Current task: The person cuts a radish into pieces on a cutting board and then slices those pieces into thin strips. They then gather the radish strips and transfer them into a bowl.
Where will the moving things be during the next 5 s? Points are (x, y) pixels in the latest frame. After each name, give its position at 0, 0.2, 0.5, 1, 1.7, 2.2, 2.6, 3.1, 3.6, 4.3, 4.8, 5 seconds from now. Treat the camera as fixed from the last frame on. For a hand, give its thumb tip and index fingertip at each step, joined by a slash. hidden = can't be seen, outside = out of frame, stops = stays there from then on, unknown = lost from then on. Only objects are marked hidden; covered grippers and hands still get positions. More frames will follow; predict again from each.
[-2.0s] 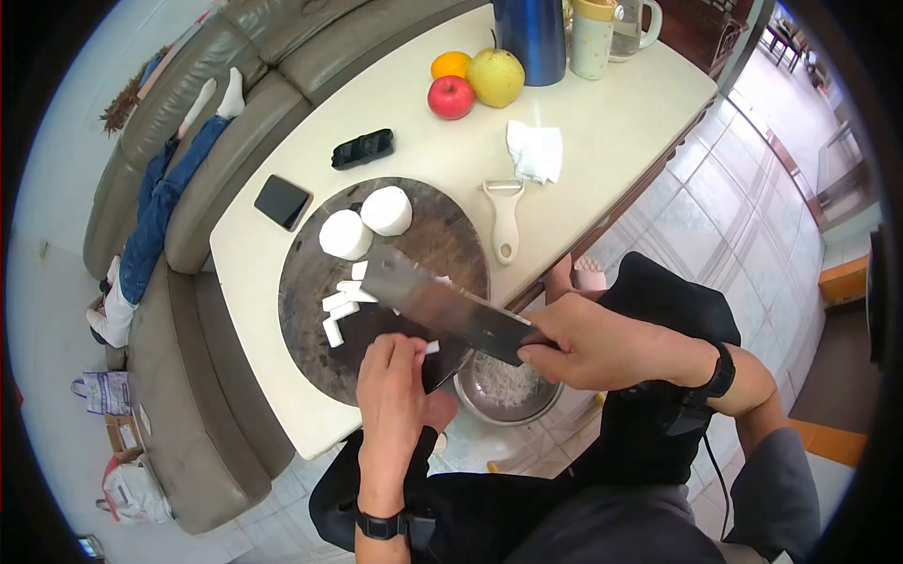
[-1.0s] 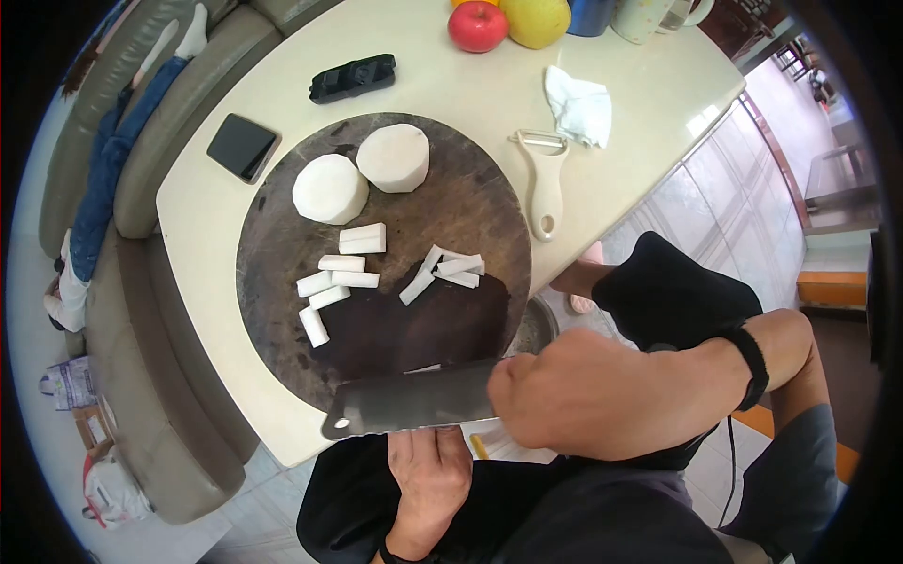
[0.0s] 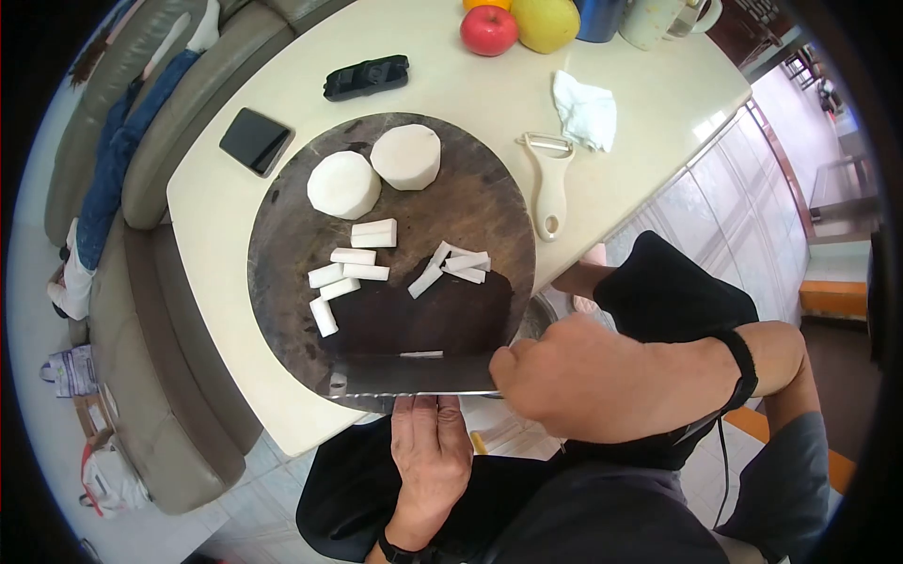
steel cleaver with black handle: (430, 375) (438, 391) (435, 387) (447, 385) (439, 372) (461, 344) (479, 357) (497, 377) (556, 306) (582, 259) (563, 282) (498, 336)
thin white radish slice: (420, 354) (434, 367) (436, 364) (442, 367) (439, 361) (445, 387) (450, 411) (480, 407) (513, 401) hidden hidden hidden
thin white radish slice: (425, 282) (425, 282) (425, 282) (425, 282) (425, 282) (425, 282) (425, 282) (425, 282) (425, 282) (428, 281) (437, 330) (434, 352)
left hand: (441, 402)/(449, 382) (443, 406)/(450, 385) (441, 405)/(449, 382) (446, 403)/(445, 387) (444, 403)/(434, 385) (452, 407)/(449, 388) (444, 410)/(437, 386) (408, 404)/(442, 365) (502, 405)/(502, 375) (440, 323)/(421, 295) (430, 348)/(432, 335) (435, 388)/(442, 369)
right hand: (540, 400)/(526, 372) (563, 403)/(558, 380) (551, 404)/(545, 382) (573, 399)/(568, 380) (565, 394)/(556, 376) (576, 389)/(587, 376) (577, 398)/(584, 387) (586, 428)/(611, 443) (624, 371)/(635, 396) (649, 346)/(659, 374) (630, 356)/(640, 378) (592, 381)/(599, 373)

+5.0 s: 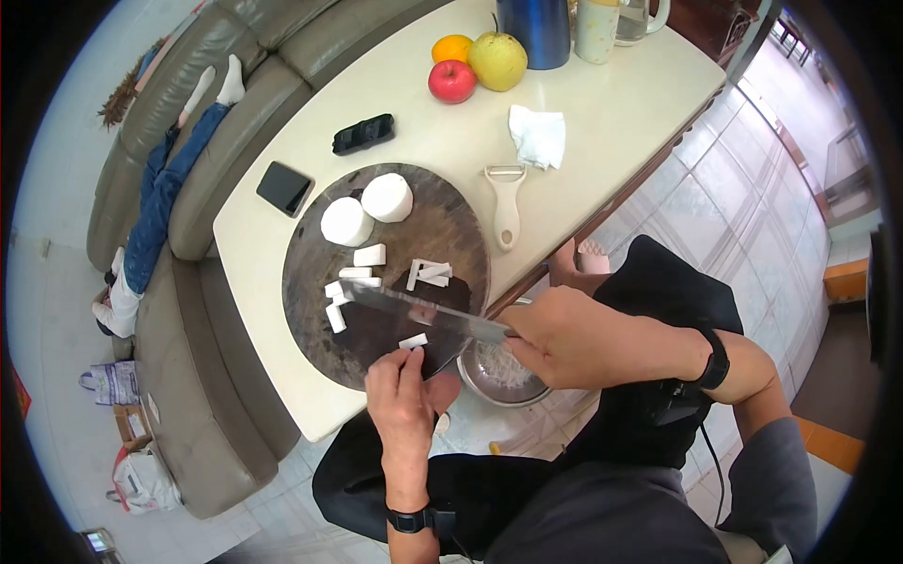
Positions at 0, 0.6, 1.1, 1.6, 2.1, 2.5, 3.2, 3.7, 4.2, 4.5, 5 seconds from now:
steel cleaver with black handle: (435, 314) (427, 349) (398, 353) (408, 354) (402, 344) (402, 354) (409, 351) (391, 319) (407, 285) (403, 270) (430, 261)
thin white radish slice: (413, 341) (412, 338) (410, 341) (419, 341) (416, 337) (415, 342) (421, 344) (404, 346) (399, 349) (421, 345) (497, 360)
left hand: (413, 370)/(415, 351) (424, 369)/(420, 350) (427, 375)/(423, 356) (425, 373)/(422, 354) (425, 371)/(418, 353) (422, 370)/(418, 352) (422, 372)/(420, 356) (373, 365)/(373, 350) (386, 352)/(379, 333) (413, 356)/(417, 335) (486, 370)/(488, 357)
right hand: (514, 350)/(527, 346) (518, 356)/(516, 342) (483, 366)/(468, 341) (496, 364)/(491, 344) (490, 358)/(479, 337) (487, 365)/(482, 348) (497, 358)/(489, 343) (475, 348)/(486, 346) (475, 330)/(504, 349) (472, 316)/(503, 340) (492, 307)/(514, 329)

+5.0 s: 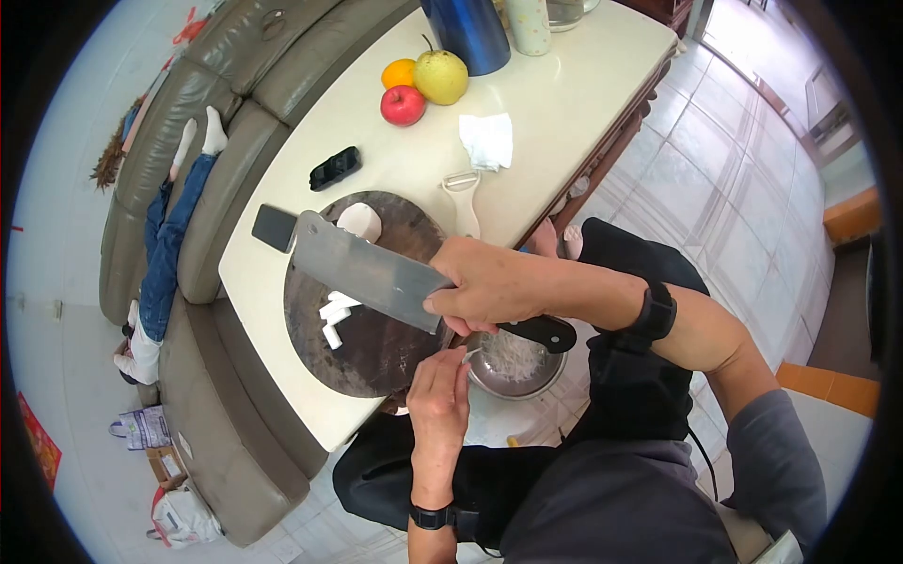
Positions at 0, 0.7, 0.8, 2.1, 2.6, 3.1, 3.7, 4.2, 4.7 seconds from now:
steel cleaver with black handle: (381, 276) (391, 242) (389, 242) (392, 351) (386, 352) (396, 350) (396, 346) (386, 354) (392, 344)
thin white radish slice: hidden (390, 295) (392, 300) (407, 350) (406, 348) (407, 349) (412, 349) (403, 354) (410, 348)
left hand: (461, 364)/(460, 352) (390, 302)/(382, 286) (387, 302)/(383, 284) (407, 380)/(406, 367) (403, 378)/(402, 357) stops
right hand: (439, 307)/(464, 323) (450, 283)/(486, 302) (449, 281)/(485, 301) (465, 349)/(462, 330) (459, 352)/(450, 332) (465, 348)/(467, 333) (476, 341)/(472, 325) (457, 350)/(452, 337) (477, 337)/(470, 324)

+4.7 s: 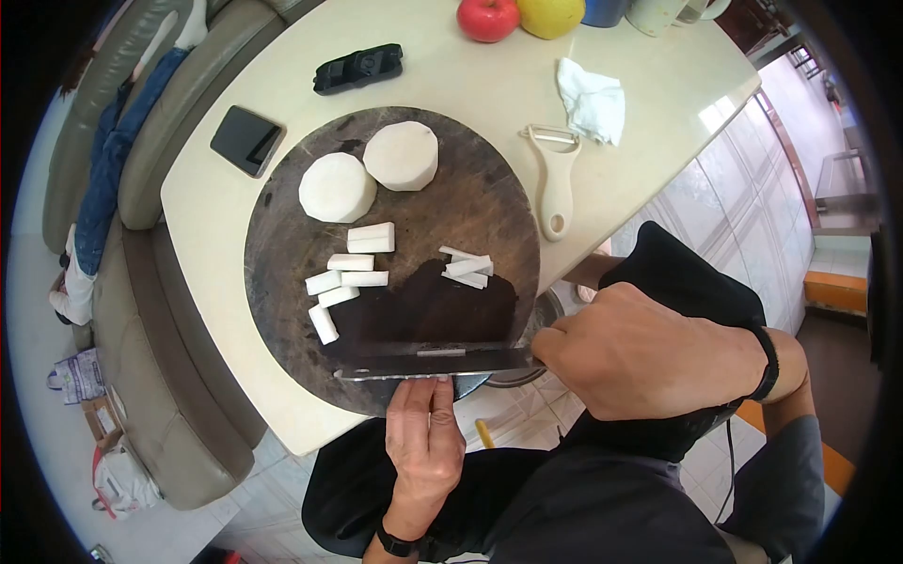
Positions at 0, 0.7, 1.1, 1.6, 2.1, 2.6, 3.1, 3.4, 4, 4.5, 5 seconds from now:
steel cleaver with black handle: (444, 365) (454, 374) (459, 381) (454, 383) (434, 379) (462, 372) (509, 306) (528, 314) (551, 283) (611, 241) (554, 282)
thin white radish slice: (442, 352) (450, 359) (447, 365) (444, 363) (430, 368) (415, 395) (448, 378) (477, 379) hidden hidden hidden
thin white radish slice: (468, 265) (468, 265) (468, 265) (468, 265) (468, 265) (468, 265) hidden hidden hidden (473, 270) (427, 343)
thin white radish slice: (468, 279) (468, 279) (468, 279) (468, 279) (468, 279) hidden hidden hidden hidden (466, 276) (422, 350)
left hand: (439, 397)/(443, 376) (436, 401)/(441, 375) (440, 399)/(440, 384) (436, 402)/(440, 382) (422, 407)/(421, 389) (390, 394)/(393, 361) (441, 395)/(439, 369) (463, 394)/(467, 382) (464, 380)/(463, 356) (485, 295)/(480, 271) (432, 373)/(423, 355)
right hand: (584, 379)/(577, 358) (587, 379)/(583, 360) (591, 390)/(586, 368) (575, 395)/(574, 380) (559, 396)/(552, 384) (559, 420)/(590, 430) (584, 381)/(590, 396) (592, 382)/(598, 393) (609, 359)/(617, 374) (651, 335)/(655, 358) (624, 361)/(635, 366)

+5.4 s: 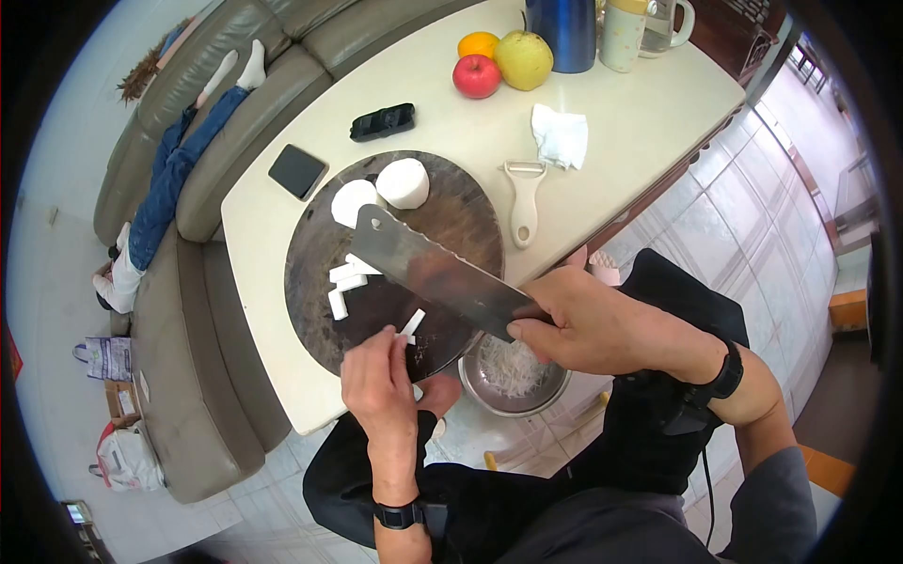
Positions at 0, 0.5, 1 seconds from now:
steel cleaver with black handle: (451, 278) (431, 337) (419, 361)
left hand: (399, 342)/(391, 331) (406, 378)/(402, 363) (409, 381)/(402, 366)
right hand: (521, 330)/(538, 329) (525, 377)/(534, 365) (512, 407)/(508, 380)

